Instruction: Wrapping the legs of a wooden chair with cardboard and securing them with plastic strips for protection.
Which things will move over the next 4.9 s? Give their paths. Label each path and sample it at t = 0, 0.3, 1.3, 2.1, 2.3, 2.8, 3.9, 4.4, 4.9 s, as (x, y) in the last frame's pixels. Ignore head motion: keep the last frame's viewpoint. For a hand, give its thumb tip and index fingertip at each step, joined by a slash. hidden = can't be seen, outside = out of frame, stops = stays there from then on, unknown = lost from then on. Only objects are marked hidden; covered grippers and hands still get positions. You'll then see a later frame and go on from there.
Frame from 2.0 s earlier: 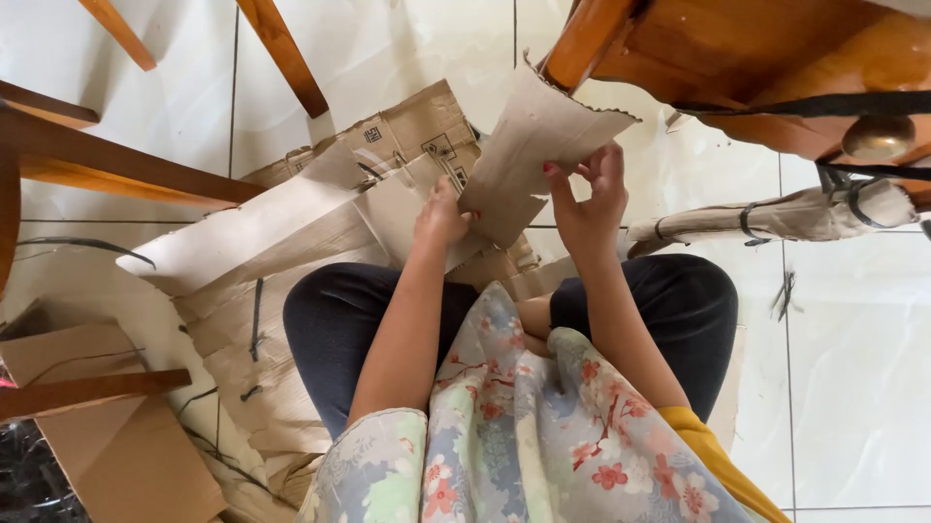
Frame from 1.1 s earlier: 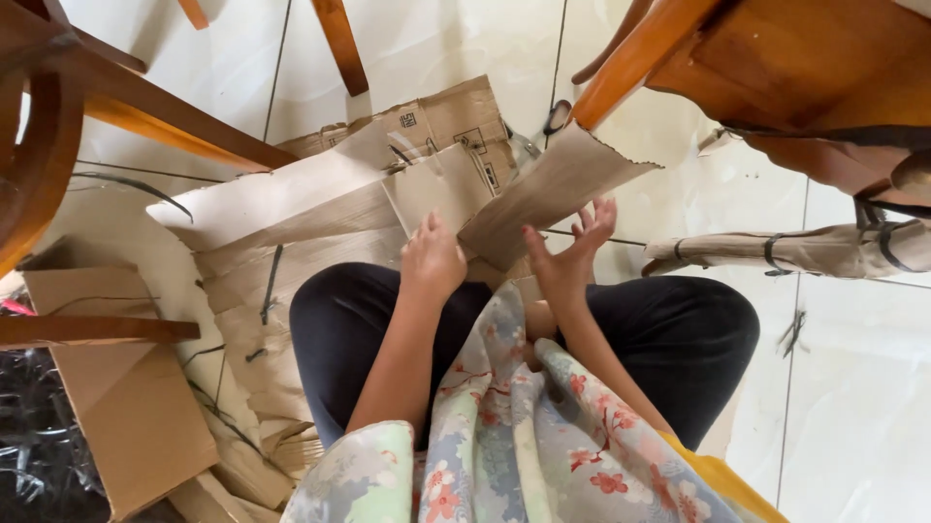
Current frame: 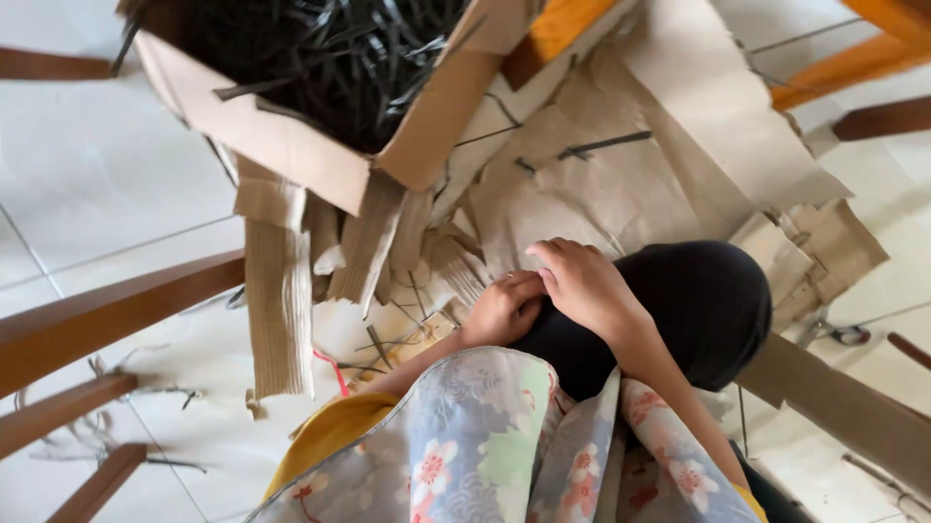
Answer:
bunch of black plastic strips: hidden hidden (315, 102) (428, 198) (532, 260) outside outside (802, 317) (888, 353)
left hand: (537, 297)/(548, 294) (432, 236)/(448, 235) (407, 271)/(417, 262) (446, 281)/(456, 275) (473, 300)/(482, 295) outside outside (811, 299)/(763, 250) outside
right hand: (544, 271)/(534, 252) (449, 219)/(444, 198) (324, 145)/(292, 104) (490, 214)/(480, 202) (611, 289)/(606, 280) outside outside outside outside

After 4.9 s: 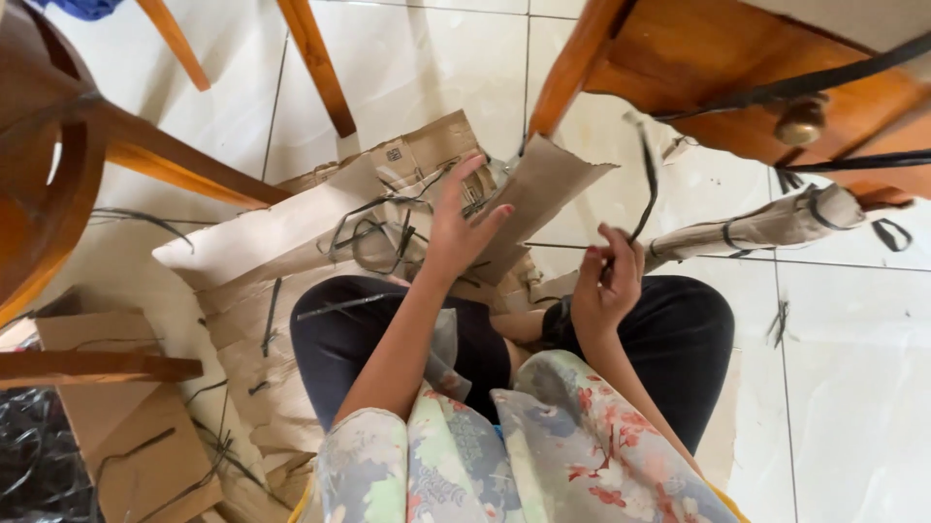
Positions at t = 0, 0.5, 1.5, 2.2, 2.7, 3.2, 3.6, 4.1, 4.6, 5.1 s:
brown cardboard wrapping piece: (535, 196) (536, 176) (537, 137) (544, 126) (542, 128) (543, 129) (530, 133) (532, 139) (537, 144) (543, 134)
black plastic strip: (640, 218) (551, 235) (535, 200) (511, 97) (509, 113) (519, 134) (554, 121) (575, 138) (568, 146) (579, 149)
left hand: (512, 205)/(481, 151) (527, 160)/(511, 156) (547, 147)/(524, 115) (528, 117)/(529, 107) (524, 117)/(531, 113) (508, 154)/(525, 156) (557, 192)/(577, 197) (539, 137)/(533, 120) (540, 111)/(535, 114) (573, 135)/(541, 107)
right hand: (595, 245)/(600, 225) (564, 173)/(567, 175) (568, 136)/(579, 120) (521, 125)/(552, 99) (525, 117)/(555, 88) (523, 113)/(555, 103) (526, 108)/(558, 95) (575, 118)/(587, 79) (589, 155)/(616, 115) (615, 174)/(600, 137)

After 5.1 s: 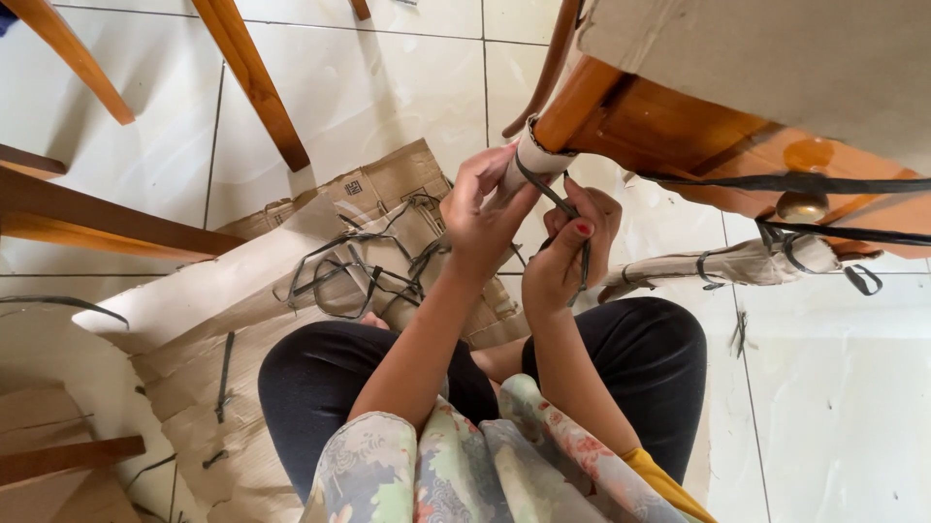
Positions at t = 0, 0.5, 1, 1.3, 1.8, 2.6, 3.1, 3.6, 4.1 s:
brown cardboard wrapping piece: (512, 182) (514, 174) (510, 173) (509, 162) stops
black plastic strip: (550, 193) (532, 192) (506, 183) (505, 193) (524, 213) (538, 205) (551, 185) (533, 196) (535, 194)
left hand: (543, 177)/(508, 150) (544, 175)/(511, 158) (520, 185)/(497, 167) (515, 189)/(506, 183) (521, 228)/(528, 226) (530, 191)/(543, 182) (551, 178)/(547, 179) (544, 190)/(562, 185) (534, 190)/(555, 190)
right hand: (589, 222)/(571, 180) (549, 200)/(559, 165) (540, 166)/(530, 139) (542, 169)/(529, 144) (564, 167)/(548, 141) (572, 221)/(571, 198) (585, 236)/(579, 218) (577, 222)/(565, 194) (579, 202)/(574, 193)

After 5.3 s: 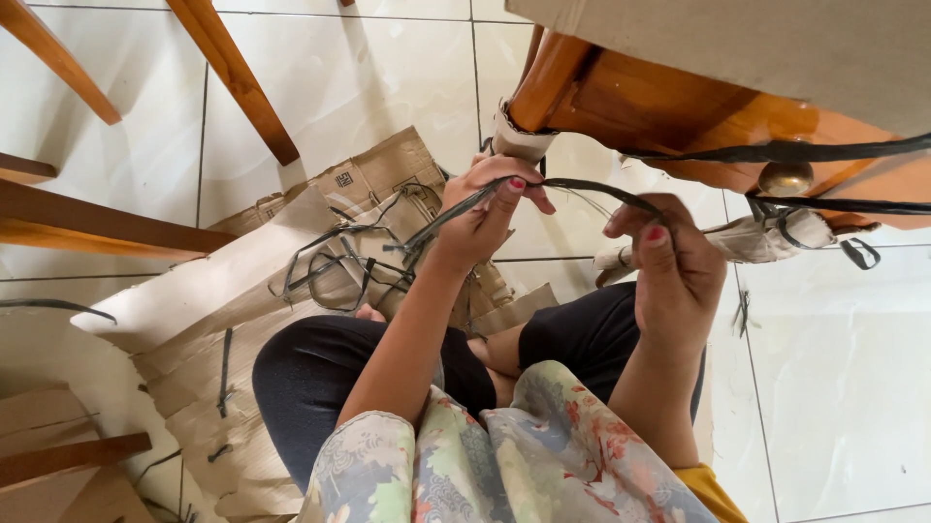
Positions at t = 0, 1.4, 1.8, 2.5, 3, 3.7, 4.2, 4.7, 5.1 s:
black plastic strip: (545, 182) (536, 198) (539, 191) (538, 188) (535, 188) (531, 183) (520, 164) (521, 153) (524, 157)
left hand: (519, 175)/(542, 184) (526, 176)/(542, 194) (524, 173)/(543, 193) (530, 181)/(543, 203) (526, 187)/(544, 205) (488, 170)/(511, 184) (484, 169)/(506, 192) (524, 198)/(527, 223) (509, 181)/(511, 166)
right hand: (664, 230)/(637, 269) (527, 200)/(528, 202) (548, 191)/(551, 182) (554, 177)/(553, 164) (542, 193)/(543, 173) (621, 227)/(573, 229) (606, 155)/(582, 140) (587, 133)/(558, 137) (577, 136)/(562, 133)

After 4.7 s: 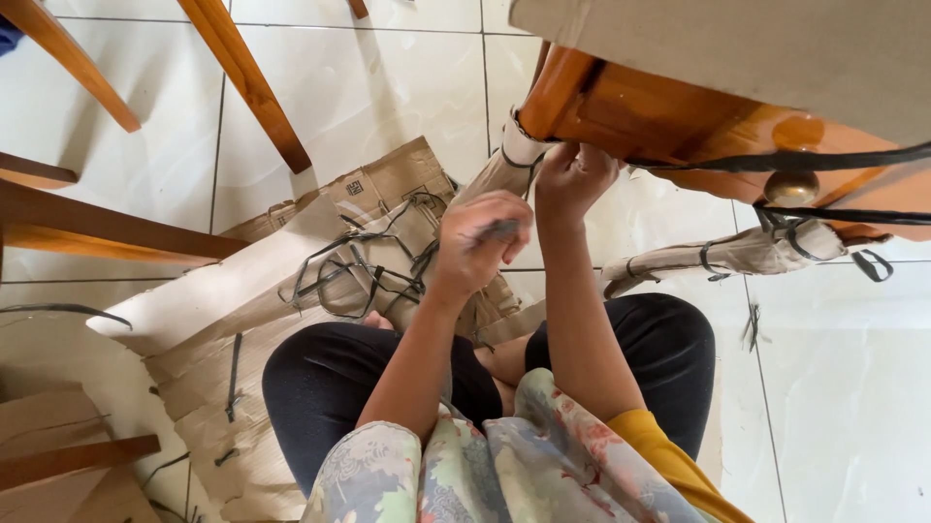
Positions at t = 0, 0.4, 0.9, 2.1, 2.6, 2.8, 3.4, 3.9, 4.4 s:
black plastic strip: (524, 166) (526, 168) (529, 172) (527, 171) (540, 173) (553, 168) (554, 181) (528, 171) (529, 174)
left hand: (526, 213)/(528, 238) (511, 194)/(513, 179) (508, 187)/(513, 186) (512, 201)/(505, 183) (532, 188)/(522, 181) (532, 190)/(530, 182) (549, 224)/(542, 190) (532, 199)/(531, 211) (531, 196)/(506, 178)
right hand: (591, 144)/(562, 147) (581, 146)/(565, 143) (586, 198)/(582, 174) (566, 172)/(546, 173) (562, 215)/(551, 221) (566, 259)/(542, 260) (493, 348)/(514, 248) (535, 209)/(542, 206) (552, 191)/(544, 192)

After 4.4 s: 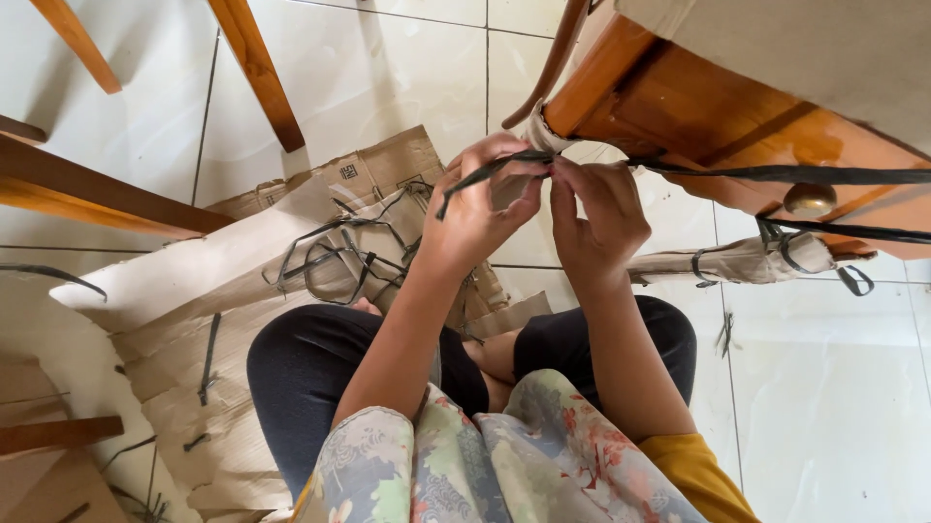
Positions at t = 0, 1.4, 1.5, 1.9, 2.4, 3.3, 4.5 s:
black plastic strip: hidden hidden hidden hidden hidden (391, 271) (529, 267)
left hand: (542, 172)/(522, 151) (526, 193)/(461, 167) (510, 194)/(468, 169) (431, 168)/(421, 158) (425, 159)/(424, 139) (479, 386)/(471, 349) (471, 237)/(442, 182)
right hand: (562, 167)/(556, 166) (549, 182)/(551, 174) (547, 184)/(550, 179) (583, 163)/(583, 181) (554, 194)/(584, 165) (399, 279)/(397, 271) (541, 276)/(555, 280)

